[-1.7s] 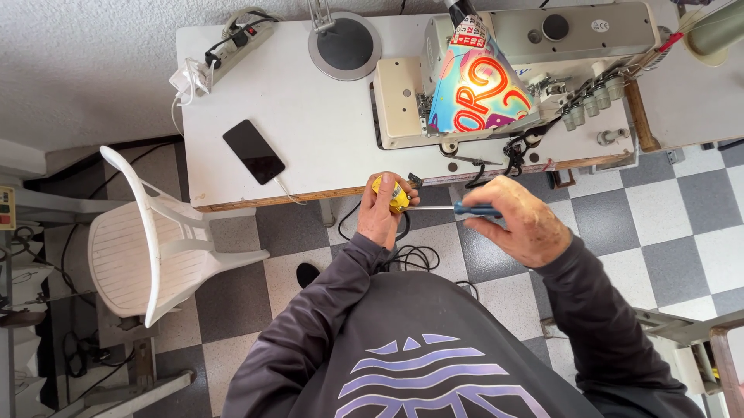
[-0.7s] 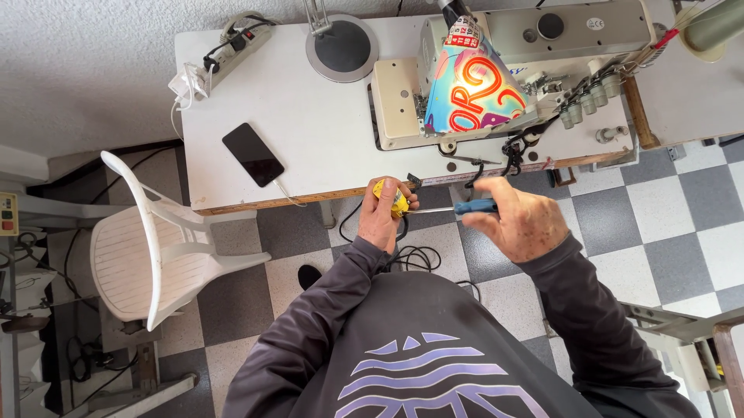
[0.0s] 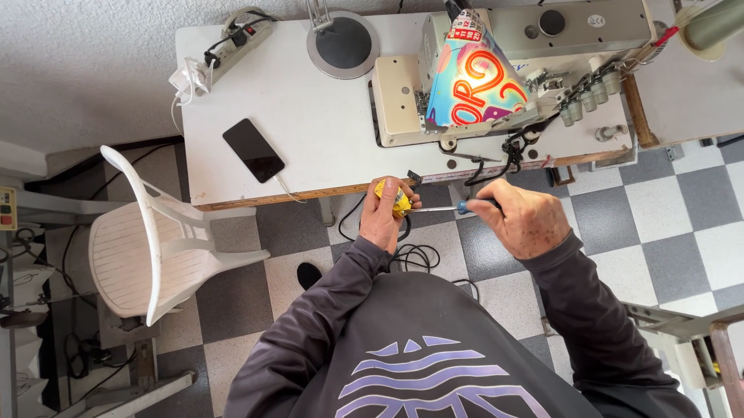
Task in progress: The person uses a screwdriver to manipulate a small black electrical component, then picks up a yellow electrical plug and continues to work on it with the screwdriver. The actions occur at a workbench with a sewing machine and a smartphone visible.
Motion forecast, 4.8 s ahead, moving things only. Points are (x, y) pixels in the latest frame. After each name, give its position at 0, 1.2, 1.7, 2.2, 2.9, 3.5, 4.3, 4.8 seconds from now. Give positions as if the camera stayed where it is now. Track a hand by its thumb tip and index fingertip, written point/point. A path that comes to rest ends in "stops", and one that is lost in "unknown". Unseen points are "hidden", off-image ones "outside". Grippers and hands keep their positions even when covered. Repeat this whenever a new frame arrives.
blue-handled screwdriver: (463, 208) (461, 214) (463, 209) (461, 208) (461, 211) (460, 209) (432, 226) (436, 232)
left hand: (389, 181)/(399, 183) (389, 182)/(399, 185) (388, 181)/(397, 184) (387, 181)/(398, 183) (388, 179)/(400, 183) (373, 174)/(402, 183) (386, 186)/(399, 194) (386, 191)/(400, 197)
right hand: (471, 212)/(483, 199) (466, 212)/(476, 206) (461, 225)/(476, 191) (456, 227)/(471, 189) (464, 214)/(467, 201) (441, 203)/(444, 195) (404, 226)/(418, 211) (405, 229)/(414, 210)

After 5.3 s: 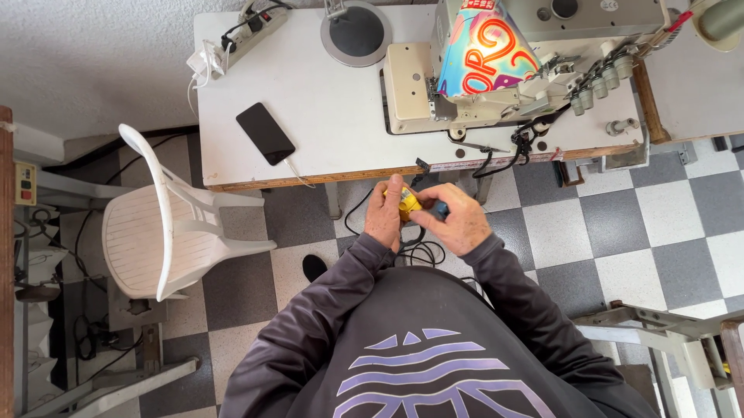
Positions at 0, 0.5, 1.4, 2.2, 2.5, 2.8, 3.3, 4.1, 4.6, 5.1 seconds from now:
yellow electrical plug with black cord: (408, 202) (403, 198) (399, 189) (392, 200) (392, 194) (394, 190) (390, 190) (397, 184) (397, 180) (395, 176)
blue-handled screwdriver: (439, 210) (439, 211) (445, 222) (437, 242) (441, 233) (428, 229) (478, 205) (468, 195) (467, 188) (495, 188)
left hand: (395, 176)/(404, 187) (409, 186)/(403, 179) (385, 176)/(394, 178) (378, 172)/(394, 185) (384, 168)/(391, 172) (374, 162)/(400, 171) (370, 166)/(392, 167) (378, 163)/(397, 161) (379, 160)/(397, 158) (372, 155)/(394, 156)
right hand: (410, 211)/(419, 198) (414, 209)/(420, 195) (424, 212)/(421, 199) (420, 227)/(410, 215) (421, 223)/(411, 210) (406, 225)/(403, 213) (487, 175)/(482, 185) (499, 186)/(489, 188) (499, 177)/(487, 181) (513, 169)/(504, 181)

